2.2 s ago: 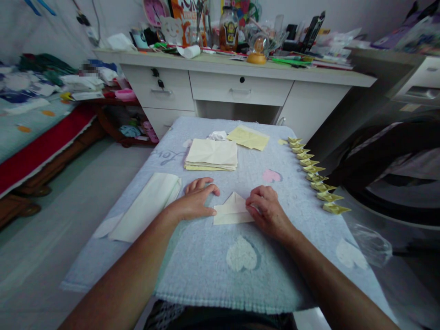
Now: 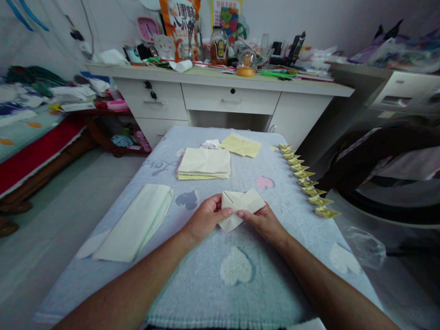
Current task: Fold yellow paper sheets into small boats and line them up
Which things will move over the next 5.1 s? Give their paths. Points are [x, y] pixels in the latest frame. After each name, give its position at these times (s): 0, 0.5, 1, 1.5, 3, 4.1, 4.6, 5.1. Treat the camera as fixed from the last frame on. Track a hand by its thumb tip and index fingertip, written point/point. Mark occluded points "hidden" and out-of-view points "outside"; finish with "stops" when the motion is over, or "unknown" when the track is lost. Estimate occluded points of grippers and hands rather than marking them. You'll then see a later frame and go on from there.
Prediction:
pale yellow folded paper sheet: [239, 207] [253, 197] [234, 214] [234, 215] [232, 211] [236, 209] [230, 209] [226, 213]
left hand: [235, 211]/[236, 201] [232, 218]/[233, 199] [224, 218]/[233, 215] [223, 228]/[225, 225] [221, 216]/[216, 223] [218, 220]/[239, 217] [218, 219]/[238, 216] [217, 217]/[228, 204]
right hand: [239, 212]/[235, 202] [255, 196]/[252, 189] [244, 215]/[238, 214] [248, 221]/[242, 219] [245, 207]/[251, 211] [252, 204]/[255, 206] [238, 213]/[236, 215] [233, 216]/[235, 211]

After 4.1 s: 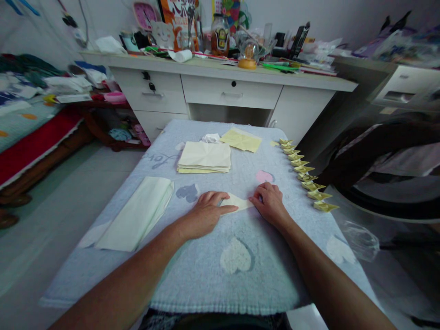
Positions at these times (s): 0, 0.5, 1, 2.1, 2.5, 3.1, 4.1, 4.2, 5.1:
pale yellow folded paper sheet: [236, 203] [230, 202] [226, 206] [229, 204] [232, 204] [228, 206] [237, 199] [239, 199] [240, 204]
left hand: [218, 213]/[239, 210] [219, 212]/[238, 209] [218, 210]/[229, 197] [213, 212]/[225, 196] [213, 211]/[225, 196] [225, 222]/[230, 201] [240, 221]/[237, 181] [237, 218]/[236, 180] [232, 213]/[233, 181]
right hand: [252, 197]/[255, 200] [238, 206]/[236, 208] [233, 209]/[235, 204] [244, 204]/[251, 191] [256, 196]/[258, 186] [235, 212]/[234, 205] [236, 204]/[235, 195] [236, 204]/[234, 197] [242, 206]/[239, 200]

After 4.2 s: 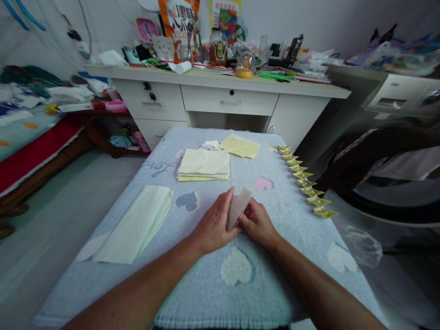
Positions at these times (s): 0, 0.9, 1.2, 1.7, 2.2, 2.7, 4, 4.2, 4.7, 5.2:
pale yellow folded paper sheet: [238, 207] [240, 213] [235, 213] [232, 213] [225, 204] [223, 203] [227, 198] stops
left hand: [237, 226]/[235, 189] [232, 222]/[232, 189] [226, 214]/[232, 195] [231, 208]/[229, 192] [231, 209]/[228, 196] [229, 211]/[220, 188] [225, 213]/[230, 210] [224, 213]/[231, 210] [225, 213]/[232, 212] [223, 214]/[231, 213]
right hand: [235, 213]/[233, 206] [241, 215]/[238, 208] [241, 214]/[238, 206] [236, 214]/[237, 203] [238, 210]/[238, 194] [234, 218]/[224, 208] [233, 220]/[236, 223] [233, 221]/[234, 224] [236, 217]/[229, 208] [234, 218]/[229, 211]

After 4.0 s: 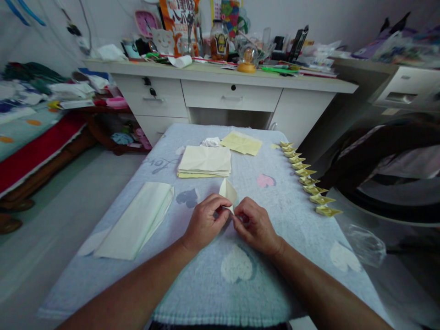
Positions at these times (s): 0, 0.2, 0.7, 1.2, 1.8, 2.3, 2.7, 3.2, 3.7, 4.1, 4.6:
pale yellow folded paper sheet: [228, 195] [227, 196] [227, 197] [228, 197] [228, 198] [228, 198] [230, 198] [242, 209] [234, 211] stops
left hand: [225, 210]/[231, 208] [224, 210]/[232, 207] [225, 210]/[233, 210] [223, 211]/[231, 210] [225, 211]/[231, 212] [225, 213]/[232, 209] [227, 211]/[231, 214] [230, 229]/[241, 227] [228, 217]/[235, 197] [231, 216]/[233, 201] [226, 214]/[231, 205]
right hand: [234, 217]/[236, 221] [234, 218]/[235, 221] [237, 214]/[229, 205] [235, 215]/[230, 208] [234, 217]/[230, 211] [235, 215]/[233, 215] [236, 216]/[233, 217] [244, 203]/[244, 202] [239, 214]/[239, 201] [241, 212]/[239, 209] [249, 208]/[243, 194]

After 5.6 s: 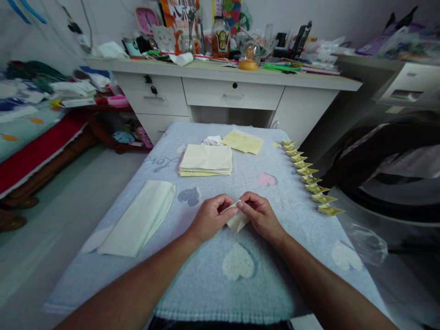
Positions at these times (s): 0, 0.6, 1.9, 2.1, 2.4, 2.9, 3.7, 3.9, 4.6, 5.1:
pale yellow folded paper sheet: [237, 217] [232, 199] [230, 199] [229, 199] [229, 198] [231, 200] [230, 200] [230, 200] [230, 202] [232, 207]
left hand: [238, 209]/[232, 213] [230, 203]/[224, 188] [229, 208]/[233, 206] [231, 209]/[233, 205] [232, 210]/[234, 209] unknown
right hand: [238, 204]/[239, 209] [238, 203]/[242, 196] [240, 210]/[235, 211] [239, 210]/[235, 211] [239, 211]/[234, 212] [238, 204]/[241, 188] [237, 206]/[239, 191] [238, 204]/[240, 194] [240, 201]/[243, 209] [241, 206]/[245, 213]

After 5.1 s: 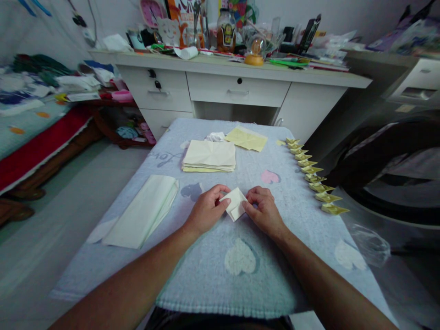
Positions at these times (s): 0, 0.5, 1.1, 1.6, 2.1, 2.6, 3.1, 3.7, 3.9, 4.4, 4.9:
left hand: [231, 200]/[231, 194] [226, 203]/[230, 197] [233, 211]/[234, 209] [233, 212]/[234, 199] [232, 213]/[233, 199] [232, 213]/[234, 198] stops
right hand: [244, 202]/[248, 210] [243, 204]/[246, 203] [240, 208]/[236, 204] [241, 208]/[232, 195] [241, 209]/[232, 196] [241, 211]/[233, 200] [243, 205]/[237, 190] [243, 196]/[244, 180] [244, 196]/[246, 182] [237, 192]/[244, 174] [241, 195]/[246, 174]

